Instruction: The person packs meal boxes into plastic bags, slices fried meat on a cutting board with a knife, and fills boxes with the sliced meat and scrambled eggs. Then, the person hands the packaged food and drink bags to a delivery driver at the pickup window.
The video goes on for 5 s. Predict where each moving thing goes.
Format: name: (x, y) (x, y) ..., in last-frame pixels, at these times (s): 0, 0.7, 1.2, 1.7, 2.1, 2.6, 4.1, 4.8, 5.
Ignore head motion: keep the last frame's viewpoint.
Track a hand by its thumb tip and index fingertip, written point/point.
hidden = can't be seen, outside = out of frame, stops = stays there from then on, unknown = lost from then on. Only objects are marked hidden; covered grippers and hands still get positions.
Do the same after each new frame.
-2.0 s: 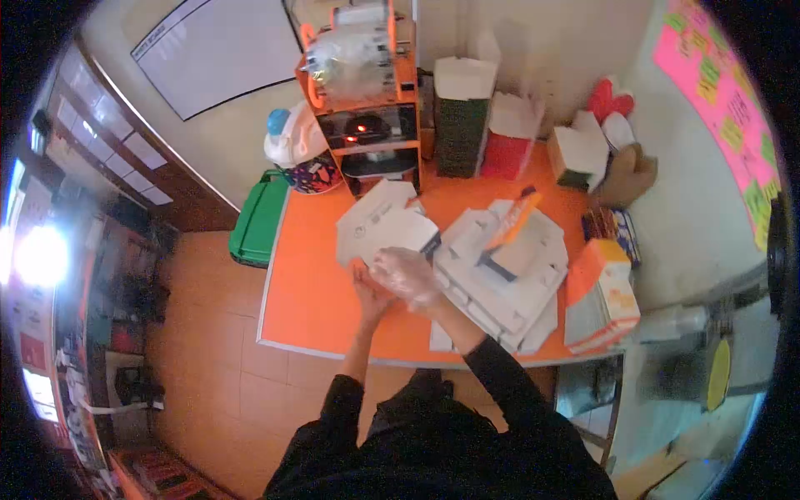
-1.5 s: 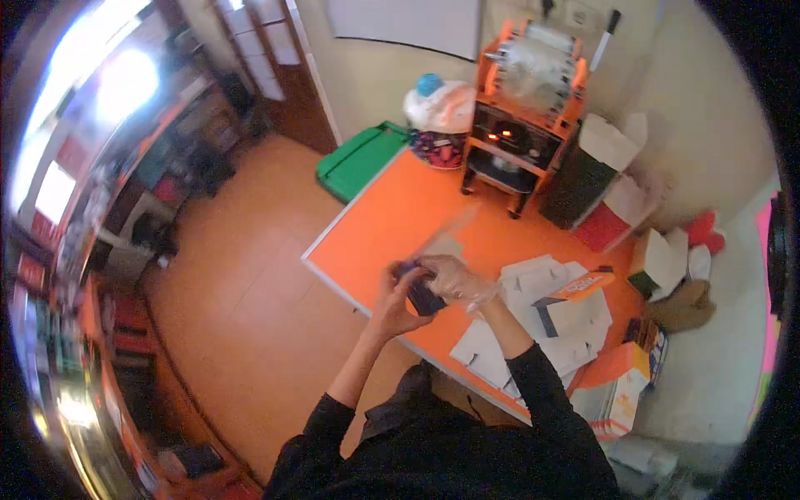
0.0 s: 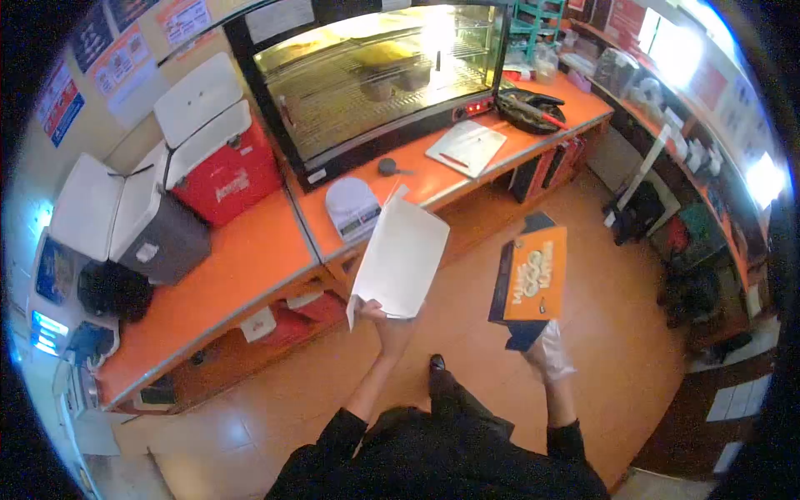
white-lidded paper meal box: (400, 259) (488, 115) (555, 81) (547, 85) stops
orange-lidded paper meal box: (531, 280) (568, 138) (586, 109) (571, 112) (572, 111) (571, 106) (569, 95) stops
fried meat cutlet: hidden hidden hidden hidden hidden hidden hidden (435, 11) (406, 11)
left hand: (424, 303)/(381, 296) (498, 144)/(473, 131) (553, 95)/(542, 78) (544, 101)/(536, 86) (589, 119)/(584, 113) (584, 109)/(581, 107) (551, 76)/(548, 78) (532, 165)/(529, 164) (518, 158)/(517, 157)
right hand: (509, 329)/(512, 309) (572, 163)/(569, 159) (583, 115)/(582, 110) (581, 94)/(580, 93) (574, 98)/(574, 100) (582, 104)/(581, 107) (554, 74)/(556, 79) (443, 14)/(436, 10) (423, 9)/(418, 6)

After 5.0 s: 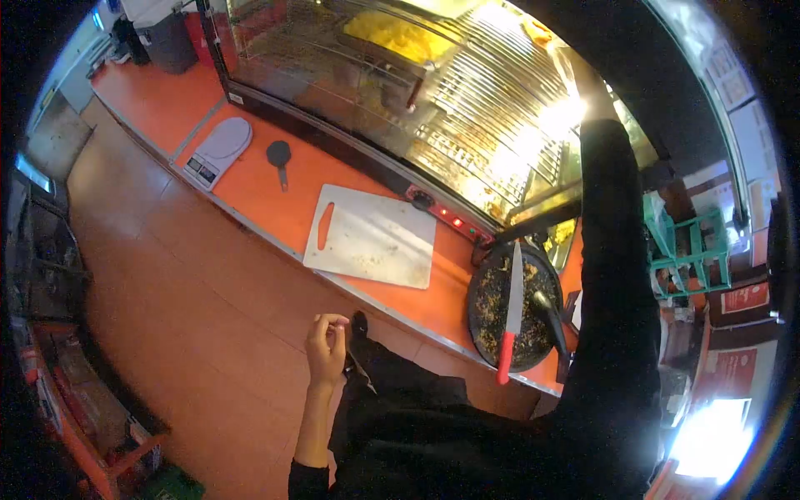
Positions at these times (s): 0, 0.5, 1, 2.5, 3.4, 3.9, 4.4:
red-handled knife: (511, 314) (511, 314) hidden (372, 258) (378, 262) (397, 253) (389, 266)
fried meat cutlet: (538, 31) (538, 35) (490, 103) (383, 214) stops
left hand: (340, 325)/(343, 323) (325, 257)/(330, 258) (319, 223)/(309, 201) (370, 215)/(387, 212) (382, 209)/(400, 209) (394, 213)/(410, 214) (393, 216)/(408, 217)
right hand: (565, 52)/(567, 45) (566, 47)/(574, 47) (511, 140)/(531, 143) (369, 300)/(376, 276) (365, 283)/(380, 303) (397, 268)/(392, 302) (391, 278)/(385, 311)

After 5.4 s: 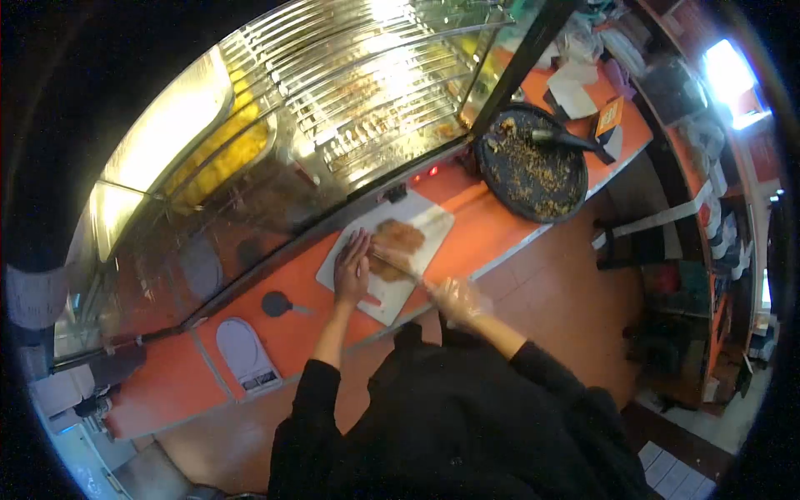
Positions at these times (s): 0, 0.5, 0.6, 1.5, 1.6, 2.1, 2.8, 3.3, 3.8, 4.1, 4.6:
red-handled knife: (412, 275) (403, 277) (406, 281) (544, 177) stops
fried meat cutlet: (394, 249) (394, 249) (394, 249) (394, 249) (394, 249) (390, 240) (637, 136) (597, 129) (623, 131) (609, 138) (609, 138)
left hand: (366, 250)/(369, 229) (362, 262)/(365, 241) (365, 261)/(368, 240) (362, 305)/(329, 294) (363, 304)/(330, 294) (366, 304)/(335, 292) (622, 201)/(628, 178) (604, 164)/(604, 161) (612, 180)/(612, 167) (513, 248)/(510, 241) (368, 304)/(344, 298)
right hand: (443, 297)/(439, 266) (430, 303)/(433, 287) (427, 294)/(436, 290) (501, 212)/(517, 198) (429, 262)/(429, 225) (382, 255)/(381, 247) (641, 147)/(636, 137) (610, 127)/(607, 117) (631, 117)/(626, 114) (521, 189)/(517, 183) (392, 258)/(389, 255)

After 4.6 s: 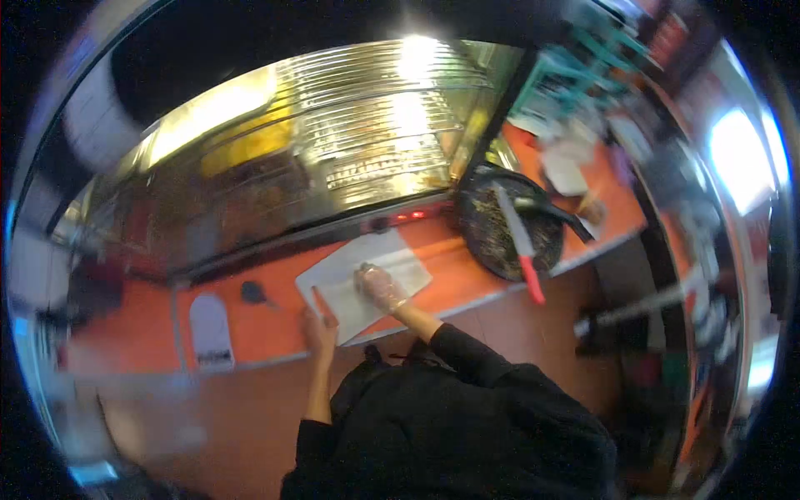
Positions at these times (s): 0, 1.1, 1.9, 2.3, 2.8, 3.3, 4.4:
red-handled knife: (520, 242) (520, 242) (520, 242) (520, 242) (520, 242) (516, 230) (402, 320)
fried meat cutlet: hidden hidden (348, 47) (381, 208) (362, 282) stops
right hand: (362, 279)/(361, 276) (447, 87)/(444, 75) (383, 48)/(403, 37) (419, 224)/(414, 204) (399, 305)/(376, 290) (518, 262)/(525, 269) (422, 337)/(445, 356)

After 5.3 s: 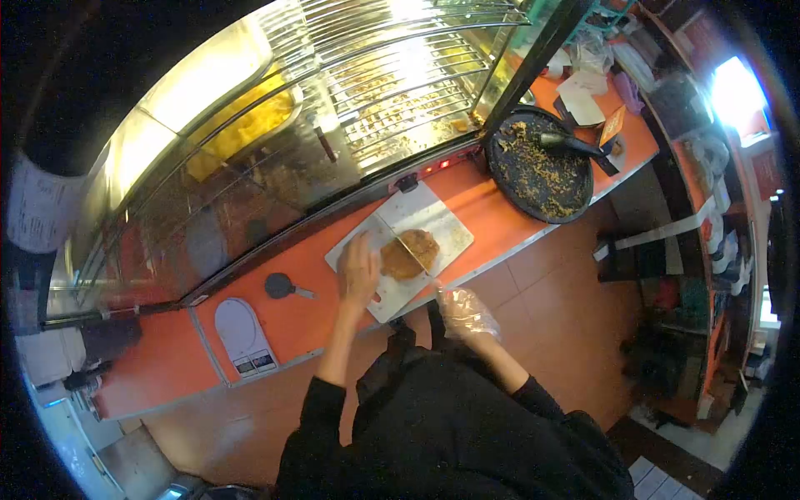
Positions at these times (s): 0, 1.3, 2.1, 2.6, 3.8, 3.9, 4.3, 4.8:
red-handled knife: (416, 260) (405, 266) (406, 271) (392, 275) (406, 272) (410, 267) (425, 248) (422, 250)
left hand: (370, 255)/(362, 238) (381, 240)/(389, 228) (373, 243)/(380, 221) (367, 250)/(373, 230) (383, 250)/(388, 230) (377, 248)/(385, 229) (392, 231)/(398, 213) (390, 236)/(396, 220)
right hand: (436, 304)/(443, 289) (424, 280)/(432, 315) (423, 290)/(430, 331) (412, 294)/(420, 320) (424, 287)/(435, 307) (432, 285)/(443, 305) (446, 258)/(465, 288) (447, 283)/(455, 276)

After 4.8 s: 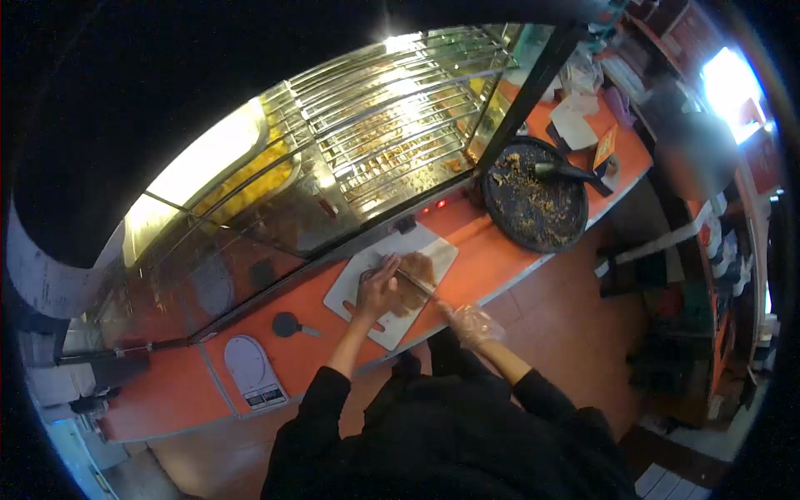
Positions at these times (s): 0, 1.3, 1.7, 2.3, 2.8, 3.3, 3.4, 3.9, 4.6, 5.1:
red-handled knife: (422, 287) (535, 210) (548, 209) stops
fried meat cutlet: (411, 281) (411, 281) (403, 291) (403, 277) (584, 165) (579, 130) (582, 130) (576, 128) (568, 137) (575, 133)
left hand: (391, 278)/(396, 261) (366, 338)/(351, 323) (364, 346)/(352, 332) (370, 350)/(368, 340) (517, 232)/(523, 229) (568, 157)/(562, 152) (566, 156)/(561, 152) (565, 156)/(561, 153) (565, 158)/(561, 153) (572, 157)/(569, 146)
right hand: (447, 319)/(455, 312) (554, 225)/(571, 241) (407, 307)/(414, 265) (388, 290)/(393, 274) (595, 165)/(578, 152) (575, 122)/(574, 126) (580, 120)/(578, 123) (572, 124)/(576, 119) (564, 130)/(566, 130) (570, 124)/(573, 126)

